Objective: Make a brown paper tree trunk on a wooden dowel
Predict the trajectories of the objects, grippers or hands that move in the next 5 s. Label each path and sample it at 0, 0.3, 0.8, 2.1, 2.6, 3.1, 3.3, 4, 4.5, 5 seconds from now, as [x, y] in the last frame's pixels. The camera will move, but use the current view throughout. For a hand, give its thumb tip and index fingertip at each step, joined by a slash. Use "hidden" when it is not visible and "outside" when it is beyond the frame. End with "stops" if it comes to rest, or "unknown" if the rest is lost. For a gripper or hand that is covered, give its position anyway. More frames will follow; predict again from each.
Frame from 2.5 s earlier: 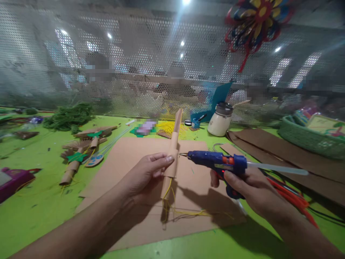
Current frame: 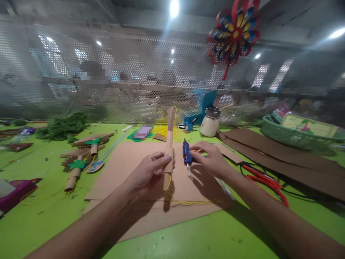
paper-wrapped wooden dowel with yellow string: [169, 149] [176, 152] [180, 157] [179, 159] [176, 155] [166, 158] [163, 159] [162, 140] stops
left hand: [175, 159]/[172, 160] [177, 164]/[182, 161] [181, 168]/[187, 167] [181, 167]/[186, 165] [180, 164]/[186, 160] [169, 165]/[161, 170] [165, 165]/[158, 170] [163, 146]/[160, 143] [164, 148]/[160, 145] [164, 149]/[161, 145]
right hand: [191, 152]/[188, 152] [185, 157]/[180, 160] [184, 164]/[182, 164] [180, 160]/[177, 163] [188, 152]/[177, 165] [194, 151]/[191, 157] [185, 166]/[186, 174] [184, 169]/[184, 175] [183, 176]/[186, 184] [182, 181]/[182, 186]

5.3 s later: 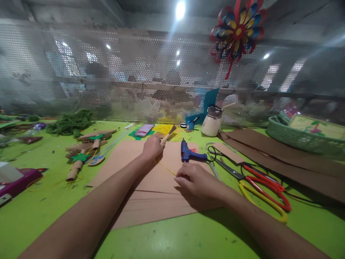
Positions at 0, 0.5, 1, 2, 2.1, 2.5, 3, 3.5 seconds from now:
paper-wrapped wooden dowel with yellow string: [164, 140] [164, 140] [164, 140] [164, 139] [164, 139] [164, 139] [171, 143] [183, 150]
right hand: [178, 179]/[179, 185] [177, 180]/[178, 185] [178, 179]/[178, 186] [177, 184]/[180, 188] [177, 184]/[180, 189] [179, 175]/[178, 180] [180, 164]/[180, 172] [187, 153]/[179, 160]

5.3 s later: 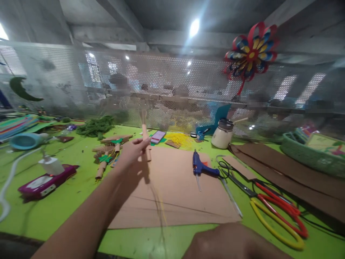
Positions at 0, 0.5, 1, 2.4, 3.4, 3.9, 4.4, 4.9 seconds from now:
paper-wrapped wooden dowel with yellow string: [146, 136] [150, 153] [151, 157] [149, 162] stops
small folded brown paper piece: [173, 144] [173, 144] [173, 144] hidden [179, 130] [185, 124] [184, 123] [182, 122]
left hand: [154, 139]/[149, 143] [156, 158]/[150, 161] [151, 152]/[147, 149] [178, 179]/[177, 183] [178, 179]/[178, 184] [178, 179]/[178, 183] stops

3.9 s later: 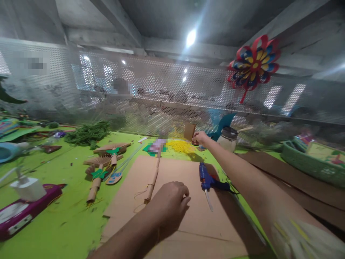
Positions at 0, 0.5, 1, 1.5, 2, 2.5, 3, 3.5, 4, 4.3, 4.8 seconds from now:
small folded brown paper piece: [189, 132] [188, 131] [187, 131] [187, 147] [206, 180] [206, 182] [210, 178] outside outside [233, 234] [205, 187]
left hand: [188, 198]/[188, 203] [186, 195]/[187, 201] [187, 197]/[186, 201] [183, 170]/[171, 153] [200, 203]/[206, 196] [191, 196]/[196, 197] [189, 188]/[192, 184] [190, 189]/[195, 182] [200, 188]/[200, 182] [210, 198]/[211, 203] [203, 192]/[197, 200]

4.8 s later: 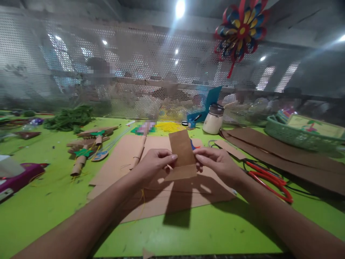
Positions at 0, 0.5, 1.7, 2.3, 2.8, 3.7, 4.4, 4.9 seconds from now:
small folded brown paper piece: [182, 154] [187, 154] [176, 157] [174, 158] [175, 155] [174, 157] stops
scissors with red and yellow handles: [257, 178] [257, 178] [254, 179] [271, 203] [268, 204] [263, 208] [260, 209] [260, 210]
left hand: [180, 158]/[176, 166] [180, 159]/[189, 163] [176, 156]/[177, 154] [174, 156]/[176, 155] [173, 153]/[172, 153] [173, 155]/[177, 154] stops
right hand: [196, 161]/[192, 160] [192, 164]/[197, 174] [265, 189]/[246, 170] [285, 215]/[259, 188] unknown

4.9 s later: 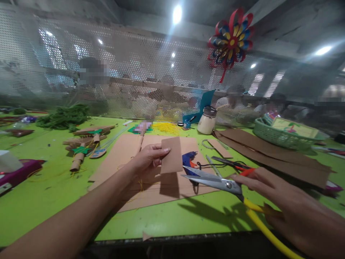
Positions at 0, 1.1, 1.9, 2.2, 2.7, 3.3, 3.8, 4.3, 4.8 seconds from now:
small folded brown paper piece: [171, 155] [172, 156] [171, 155] [172, 155] [171, 154] [167, 149] [170, 151] stops
scissors with red and yellow handles: [241, 192] [239, 192] [240, 191] [240, 190] [242, 188] [233, 140] stops
scissors with red and black handles: [236, 165] [236, 165] [236, 165] [236, 165] [236, 165] [236, 165] [245, 162] [248, 152] [229, 170]
left hand: [171, 152]/[174, 150] [171, 153]/[175, 152] [171, 153]/[174, 151] [170, 153]/[174, 152] [170, 152]/[173, 150] [168, 149]/[169, 146] [170, 152]/[169, 149] stops
right hand: [265, 200]/[233, 178] [265, 202]/[232, 179] [264, 202]/[232, 178] [266, 203]/[232, 177] [266, 200]/[233, 176] [227, 142]/[226, 140] [234, 154]/[234, 155] [248, 162]/[243, 155] [235, 185]/[223, 172]

